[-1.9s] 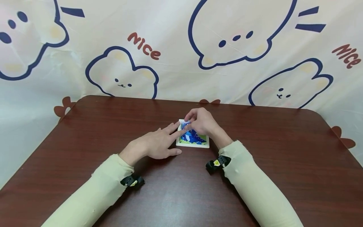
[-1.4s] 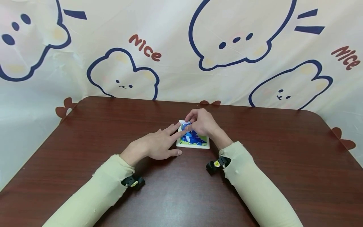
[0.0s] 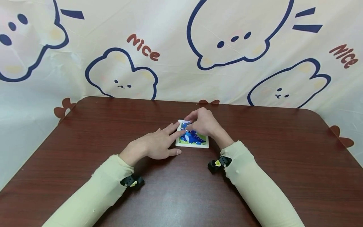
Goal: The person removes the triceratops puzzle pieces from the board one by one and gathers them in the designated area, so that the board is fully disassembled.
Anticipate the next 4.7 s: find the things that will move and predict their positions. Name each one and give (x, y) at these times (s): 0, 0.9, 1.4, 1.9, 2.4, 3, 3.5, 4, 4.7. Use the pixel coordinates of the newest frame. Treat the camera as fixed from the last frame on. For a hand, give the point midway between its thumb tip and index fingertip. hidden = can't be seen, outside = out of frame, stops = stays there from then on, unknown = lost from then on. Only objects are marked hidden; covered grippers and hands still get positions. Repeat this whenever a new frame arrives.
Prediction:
blue and white corner puzzle piece: (185, 125) (188, 123) (190, 123) (191, 122) (198, 121) (210, 118) (216, 119) (219, 121) (220, 122)
right hand: (182, 124) (184, 122) (186, 123) (188, 122) (195, 121) (207, 118) (214, 119) (217, 121) (218, 122)

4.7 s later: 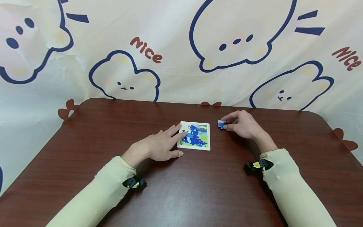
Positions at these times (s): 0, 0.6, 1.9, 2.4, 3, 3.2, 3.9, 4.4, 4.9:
right hand: (220, 124) (219, 125) (219, 124) (219, 124) (216, 122) (213, 120) (195, 127) (192, 127) (190, 128)

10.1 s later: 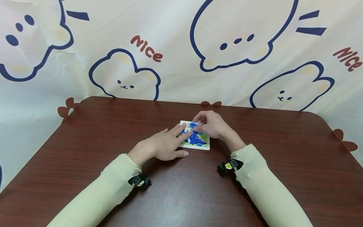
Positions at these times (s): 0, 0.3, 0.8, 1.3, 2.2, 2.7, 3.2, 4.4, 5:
blue triceratops edge puzzle piece: (195, 125) (196, 125) (197, 123) (199, 121) (211, 119) (222, 119) (231, 122) (232, 125) (231, 127)
right hand: (190, 126) (191, 125) (192, 123) (195, 120) (208, 119) (218, 119) (228, 122) (231, 125) (227, 121)

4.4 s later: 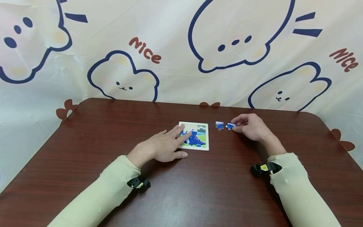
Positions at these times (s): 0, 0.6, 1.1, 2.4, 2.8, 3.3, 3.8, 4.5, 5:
right hand: (229, 126) (226, 121) (212, 121) (200, 131) (199, 131) stops

